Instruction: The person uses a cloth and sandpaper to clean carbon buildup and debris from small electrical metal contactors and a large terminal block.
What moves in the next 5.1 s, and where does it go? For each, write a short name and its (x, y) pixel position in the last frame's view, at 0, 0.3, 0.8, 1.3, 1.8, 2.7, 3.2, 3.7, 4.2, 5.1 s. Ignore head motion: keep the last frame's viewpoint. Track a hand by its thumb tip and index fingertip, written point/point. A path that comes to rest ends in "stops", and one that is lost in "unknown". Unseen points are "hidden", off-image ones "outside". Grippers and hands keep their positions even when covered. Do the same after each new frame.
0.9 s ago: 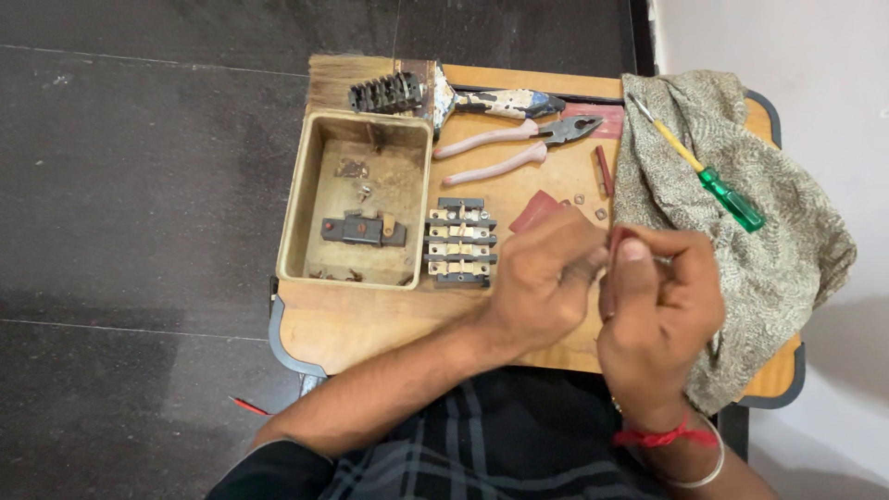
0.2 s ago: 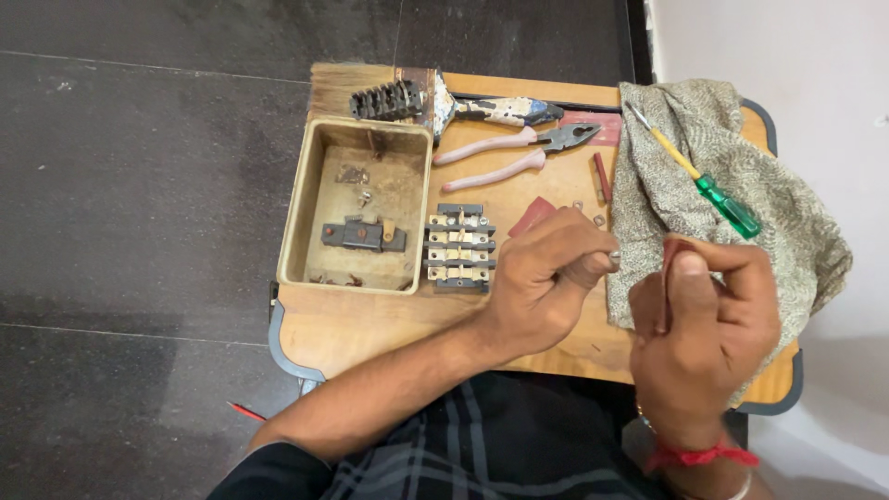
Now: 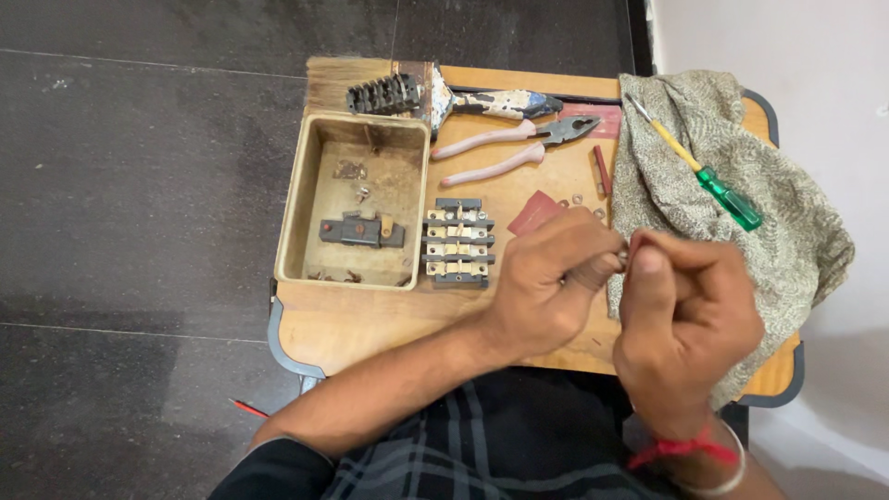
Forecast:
folded red sandpaper strip: (636, 244) (646, 232) (637, 230) (644, 233) (628, 251) (705, 225) (658, 246) (643, 254) (633, 256) hidden
left hand: (618, 256)/(617, 254) (618, 251)/(621, 249) (620, 259)/(614, 265) (634, 267)/(620, 289) (625, 271)/(618, 277) (608, 269)/(614, 280) (615, 262)/(614, 258) (611, 257)/(613, 250) (616, 261)/(618, 258) (636, 307)/(640, 297)
right hand: (660, 252)/(654, 254) (658, 242)/(653, 251) (650, 245)/(643, 250) (660, 240)/(651, 246) (653, 253)/(651, 248) (725, 225)/(717, 224) (696, 250)/(702, 265) (665, 262)/(661, 240) (630, 265)/(655, 269) (645, 264)/(625, 234)

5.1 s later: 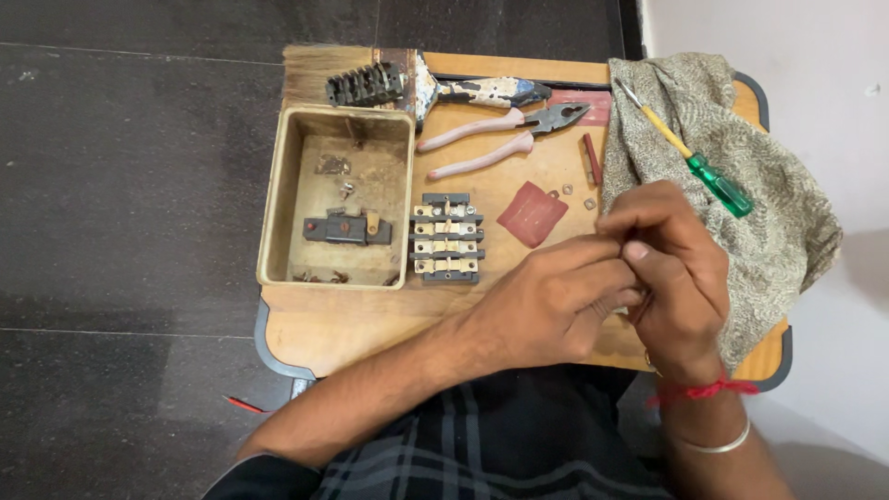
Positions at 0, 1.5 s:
left hand: (628, 301)/(633, 291) (609, 311)/(615, 300)
right hand: (638, 258)/(617, 227) (724, 158)/(680, 238)

